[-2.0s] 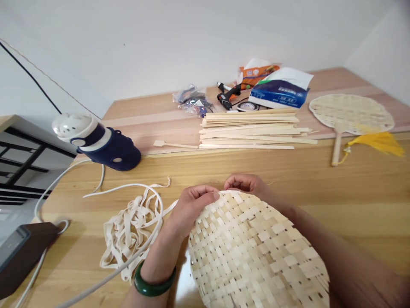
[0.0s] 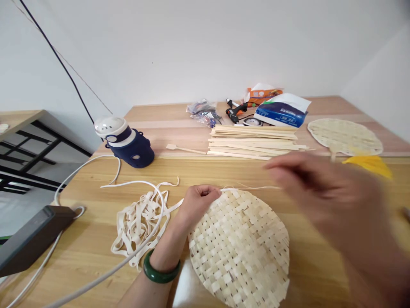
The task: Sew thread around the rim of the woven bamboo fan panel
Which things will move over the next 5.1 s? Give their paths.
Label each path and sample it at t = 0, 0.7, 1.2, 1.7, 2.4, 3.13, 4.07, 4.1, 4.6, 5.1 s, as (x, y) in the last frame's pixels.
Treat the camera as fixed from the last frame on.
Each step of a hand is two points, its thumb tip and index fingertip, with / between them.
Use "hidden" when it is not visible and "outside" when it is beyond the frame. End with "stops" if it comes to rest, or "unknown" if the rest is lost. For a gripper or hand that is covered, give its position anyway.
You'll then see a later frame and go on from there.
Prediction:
round woven bamboo fan panel: (240, 245) (236, 243) (236, 243) (235, 250) (239, 259) (237, 246) (241, 240) (243, 241) (253, 245) (255, 246)
needle with thin beige thread: hidden (228, 186) (228, 187) (231, 191) (233, 194) (235, 185) hidden hidden hidden hidden
left hand: (224, 191)/(221, 199) (222, 190)/(220, 196) (222, 190)/(221, 196) (226, 195)/(225, 202) (230, 199)/(229, 207) (227, 192)/(224, 197) (222, 187)/(220, 193) (223, 188)/(220, 193) (228, 192)/(227, 196) (230, 193)/(229, 197)

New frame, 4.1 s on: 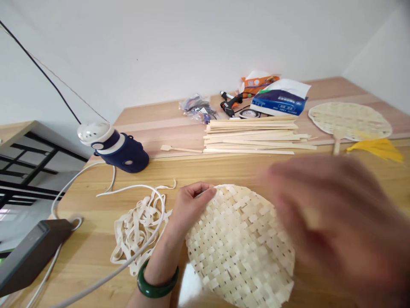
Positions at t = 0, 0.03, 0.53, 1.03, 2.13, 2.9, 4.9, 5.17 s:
round woven bamboo fan panel: (241, 245) (244, 246) (253, 250) (257, 251) (254, 254) (255, 256) (266, 256) (265, 258)
left hand: (218, 189)/(217, 195) (219, 189)/(217, 194) (225, 194)/(224, 197) (227, 194)/(227, 198) (224, 194)/(221, 197) (223, 194)/(221, 197) (223, 192)/(222, 194) (223, 192)/(222, 193)
right hand: (268, 195)/(247, 185) (271, 180)/(255, 171) (226, 186)/(227, 196) (229, 187)/(230, 191) (306, 147)/(303, 145) (286, 151)/(281, 149) unknown

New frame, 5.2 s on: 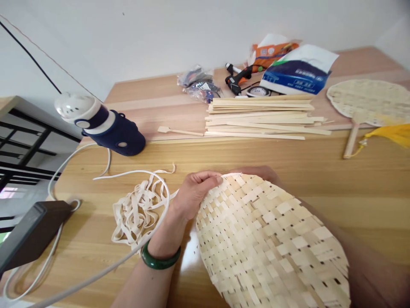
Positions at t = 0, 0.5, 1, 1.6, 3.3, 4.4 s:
round woven bamboo fan panel: (269, 246) (265, 242) (262, 242) (257, 257) (244, 241) (241, 237)
left hand: (226, 178)/(224, 179) (226, 178)/(226, 181) (227, 180)/(227, 182) (235, 189)/(235, 192) (227, 183)/(229, 188) (225, 181)/(225, 187)

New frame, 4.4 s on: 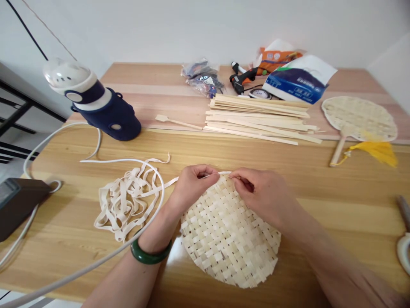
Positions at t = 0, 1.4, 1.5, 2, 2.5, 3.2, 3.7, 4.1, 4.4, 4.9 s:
round woven bamboo fan panel: (231, 230) (228, 242) (226, 243) (229, 246) (228, 237) (233, 231) (237, 230) (246, 239) (252, 244) (251, 246)
needle with thin beige thread: (232, 176) hidden hidden hidden hidden (266, 166) (245, 165) (232, 165) (238, 167) (246, 170)
left hand: (220, 175)/(219, 181) (223, 183)/(222, 189) (222, 184)/(222, 189) (224, 184)/(222, 190) (223, 179)/(221, 184) (223, 175)/(220, 179) (224, 172)/(221, 175) (230, 179)/(227, 180) (232, 180)/(228, 183) (230, 180)/(226, 184)
right hand: (236, 179)/(230, 183) (240, 189)/(241, 200) (240, 189)/(238, 200) (237, 188)/(231, 195) (236, 184)/(236, 195) (298, 149)/(286, 154) (301, 163)/(282, 160) (235, 172)/(231, 175) (234, 169)/(235, 174) (273, 137)/(276, 142)

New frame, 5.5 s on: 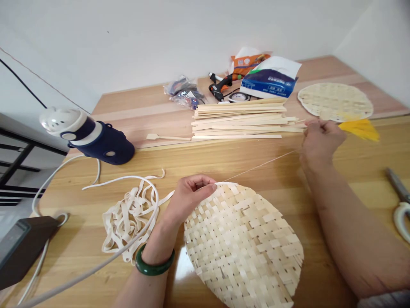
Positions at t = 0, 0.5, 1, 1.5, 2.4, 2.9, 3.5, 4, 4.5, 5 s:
round woven bamboo fan panel: (243, 245) (240, 242) (238, 240) (233, 238) (236, 238) (234, 236) (231, 237) (233, 233) (235, 226) (236, 229)
needle with thin beige thread: (266, 163) (262, 167) (222, 177) (221, 177) (220, 178) (219, 176) (218, 176) (222, 173) hidden hidden
left hand: (219, 186)/(217, 190) (218, 183)/(217, 187) (221, 184)/(221, 186) (212, 178)/(216, 187) (218, 186)/(218, 188) (217, 182)/(219, 182) stops
right hand: (310, 125)/(307, 125) (256, 142)/(258, 142) (224, 182)/(224, 183) (222, 183)/(227, 186) (223, 186)/(228, 186) (221, 182)/(228, 184) (219, 183)/(227, 186) (225, 168)/(222, 171) (222, 176)/(218, 181) (224, 179)/(220, 185)

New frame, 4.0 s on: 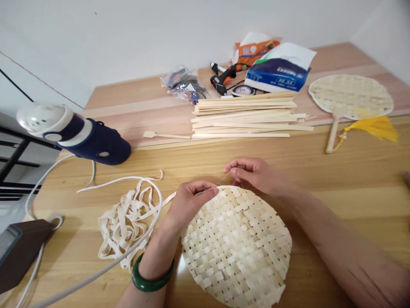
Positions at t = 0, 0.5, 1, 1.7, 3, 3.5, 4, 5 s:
round woven bamboo fan panel: (236, 246) (239, 239) (240, 242) (242, 243) (248, 245) (252, 245) (249, 236) (244, 242)
right hand: (228, 172)/(224, 175) (225, 181)/(221, 186) (227, 185)/(222, 190) (225, 184)/(221, 189) (224, 186)/(220, 193) (220, 187)/(220, 196) (224, 181)/(226, 185) (229, 177)/(224, 177)

